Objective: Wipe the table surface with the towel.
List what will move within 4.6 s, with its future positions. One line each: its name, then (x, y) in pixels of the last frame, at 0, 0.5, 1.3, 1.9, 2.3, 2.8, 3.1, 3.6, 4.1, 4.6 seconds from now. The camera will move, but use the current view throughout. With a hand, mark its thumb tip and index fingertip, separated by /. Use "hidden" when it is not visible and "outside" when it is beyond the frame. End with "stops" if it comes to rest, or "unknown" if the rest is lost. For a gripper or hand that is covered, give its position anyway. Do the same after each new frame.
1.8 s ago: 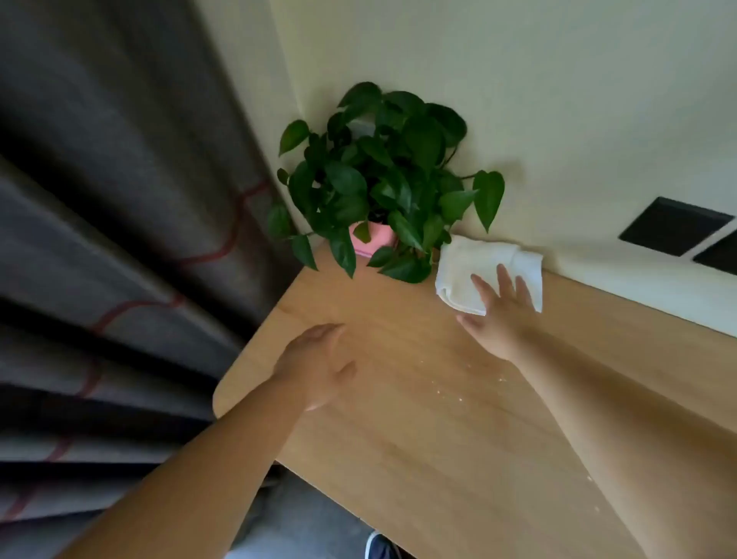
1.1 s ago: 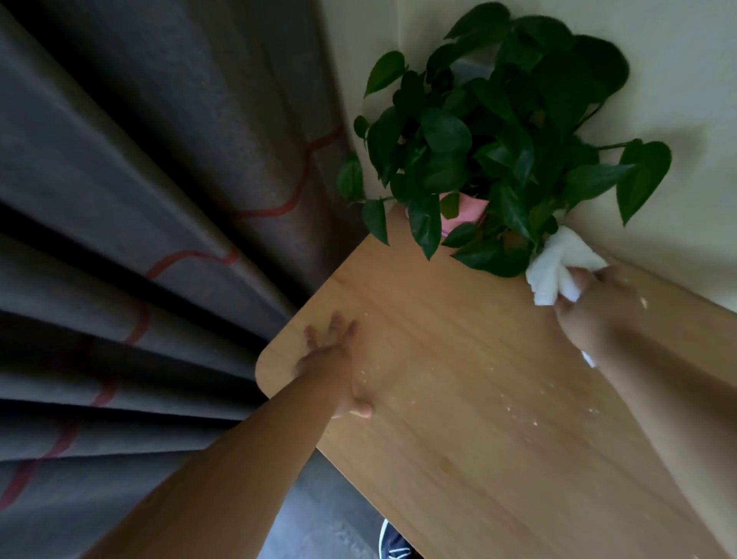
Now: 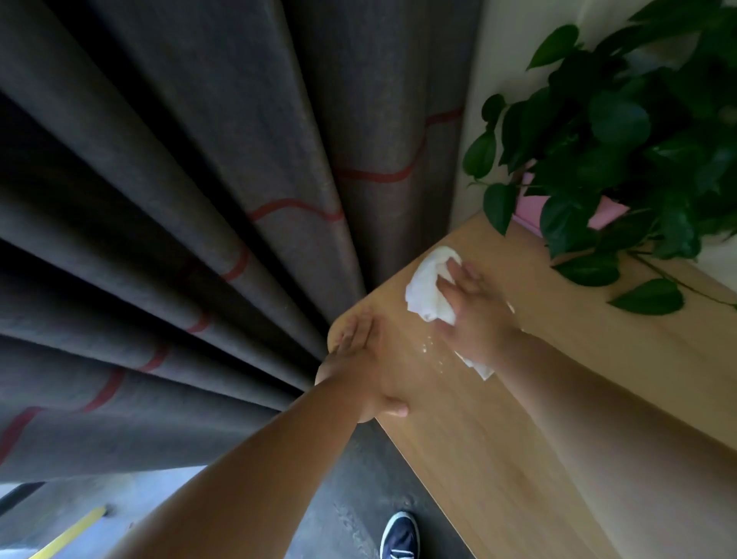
white towel: (440, 295) (448, 464) (433, 419) (586, 341) (592, 520) outside (703, 452) outside outside outside
left hand: (406, 405)/(373, 311) (426, 454)/(396, 357) (344, 355)/(356, 351) (486, 461)/(457, 418) (526, 516)/(492, 457) (595, 539)/(542, 470) (614, 547)/(548, 470) outside/(560, 527) outside/(558, 519) outside/(559, 524)
right hand: (435, 324)/(439, 279) (463, 470)/(434, 460) (446, 437)/(407, 428) (592, 347)/(570, 308) (585, 529)/(553, 528) (736, 420)/(730, 368) (682, 470)/(654, 419) outside outside outside/(618, 520)

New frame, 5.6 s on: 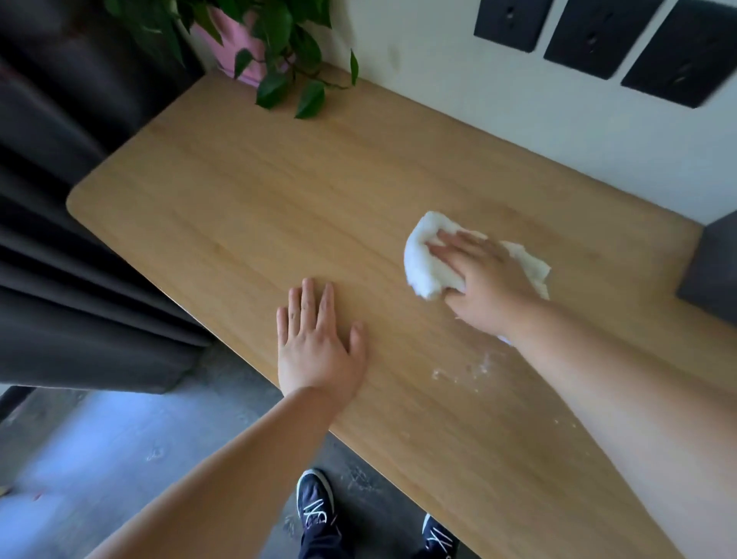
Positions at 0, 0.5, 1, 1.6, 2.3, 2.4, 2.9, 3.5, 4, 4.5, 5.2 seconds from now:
white towel: (454, 260) (489, 356) (483, 403) (568, 329) (699, 417) (650, 403) (675, 397) (573, 457) (684, 282) (598, 217) (598, 255)
left hand: (352, 319)/(322, 285) (373, 339)/(333, 297) (395, 372)/(369, 324) (419, 381)/(397, 333) (509, 466)/(494, 399) (506, 466)/(491, 396) (491, 453)/(472, 385) (494, 441)/(473, 388) (500, 380)/(483, 361) (476, 320)/(474, 271) (478, 312)/(472, 263)
right hand: (444, 294)/(426, 250) (504, 361)/(470, 348) (492, 429)/(455, 423) (562, 354)/(542, 308) (708, 432)/(701, 389) (630, 426)/(644, 378) (687, 404)/(666, 395) (552, 501)/(530, 446) (691, 298)/(692, 303) (580, 232)/(594, 199) (613, 266)/(600, 275)

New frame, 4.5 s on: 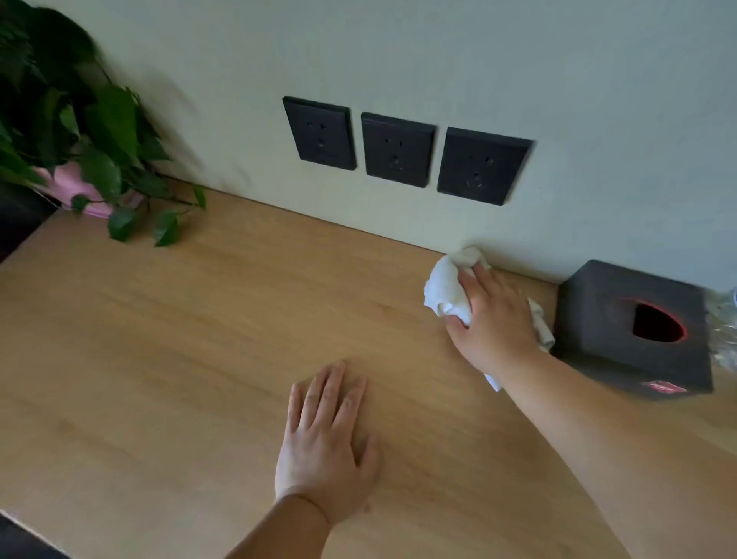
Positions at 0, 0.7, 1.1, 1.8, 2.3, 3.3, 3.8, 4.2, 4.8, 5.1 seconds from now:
white towel: (465, 297) (458, 358) (449, 516) (647, 479) outside outside outside (357, 529) outside outside
left hand: (370, 440)/(360, 381) (369, 431)/(356, 374) (353, 447)/(350, 402) outside/(485, 546) outside/(484, 548) outside outside outside outside outside
right hand: (453, 316)/(458, 279) (471, 370)/(466, 376) (452, 550)/(405, 527) (645, 513)/(607, 457) outside outside outside (372, 540)/(342, 522) outside outside

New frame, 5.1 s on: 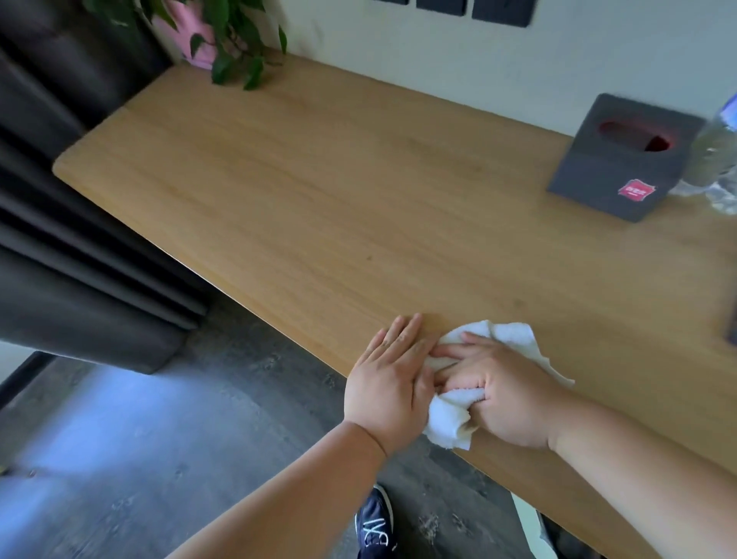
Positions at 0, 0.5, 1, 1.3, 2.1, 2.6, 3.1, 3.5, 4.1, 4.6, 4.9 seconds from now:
white towel: (474, 380) (595, 409) (660, 458) outside outside outside outside outside outside outside outside
left hand: (421, 363)/(431, 335) (465, 360)/(474, 348) (551, 391)/(529, 349) (639, 440)/(599, 380) (644, 442)/(602, 380) (644, 443)/(601, 383) (640, 442)/(600, 383) (655, 453)/(609, 394) outside outside outside
right hand: (467, 402)/(441, 418) (597, 394)/(569, 385) (670, 490)/(636, 493) outside outside outside outside outside/(732, 500) outside outside outside

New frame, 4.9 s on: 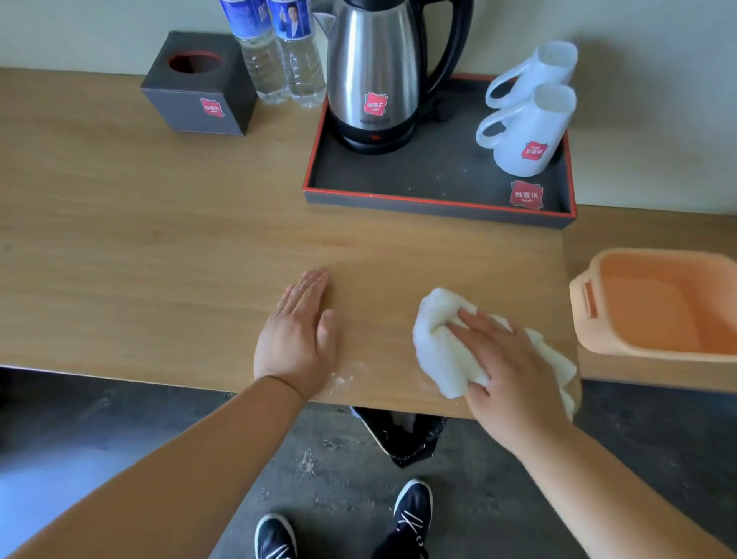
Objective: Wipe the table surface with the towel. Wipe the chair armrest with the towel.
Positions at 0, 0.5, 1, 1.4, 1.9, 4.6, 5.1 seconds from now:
white towel: (470, 348) (441, 341) (280, 355) (261, 453) outside hidden outside
left hand: (322, 308)/(324, 275) (248, 354)/(289, 359) (300, 392)/(328, 391) (316, 459)/(333, 470) outside unknown
right hand: (472, 377)/(455, 328) (438, 373)/(438, 327) (285, 378)/(270, 340) (284, 461)/(267, 487) outside unknown

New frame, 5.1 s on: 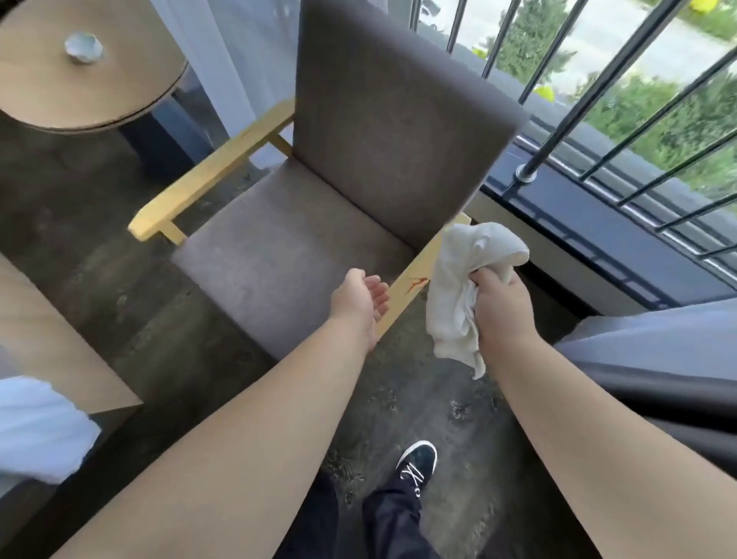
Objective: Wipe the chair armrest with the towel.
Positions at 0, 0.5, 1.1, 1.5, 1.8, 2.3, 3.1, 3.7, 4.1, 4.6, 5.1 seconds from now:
white towel: (466, 288) (444, 228) (430, 237) (407, 266) (388, 293) (364, 322) (330, 362) (306, 395) (311, 392) (322, 346) (223, 295)
left hand: (363, 277)/(383, 282) (331, 264)/(352, 272) (360, 269)/(384, 276) (349, 281)/(374, 290) (326, 314)/(350, 321) (317, 347)/(303, 334) (303, 357)/(300, 346) (291, 355)/(299, 351) (290, 352)/(291, 365) (303, 331)/(310, 323) (213, 283)/(222, 267)
right hand: (474, 281)/(472, 283) (450, 230)/(445, 224) (430, 247)/(428, 233) (409, 280)/(407, 266) (383, 311)/(383, 293) (361, 344)/(357, 318) (324, 379)/(322, 358) (307, 410)/(299, 389) (308, 370)/(305, 369) (336, 321)/(327, 320) (236, 254)/(236, 256)

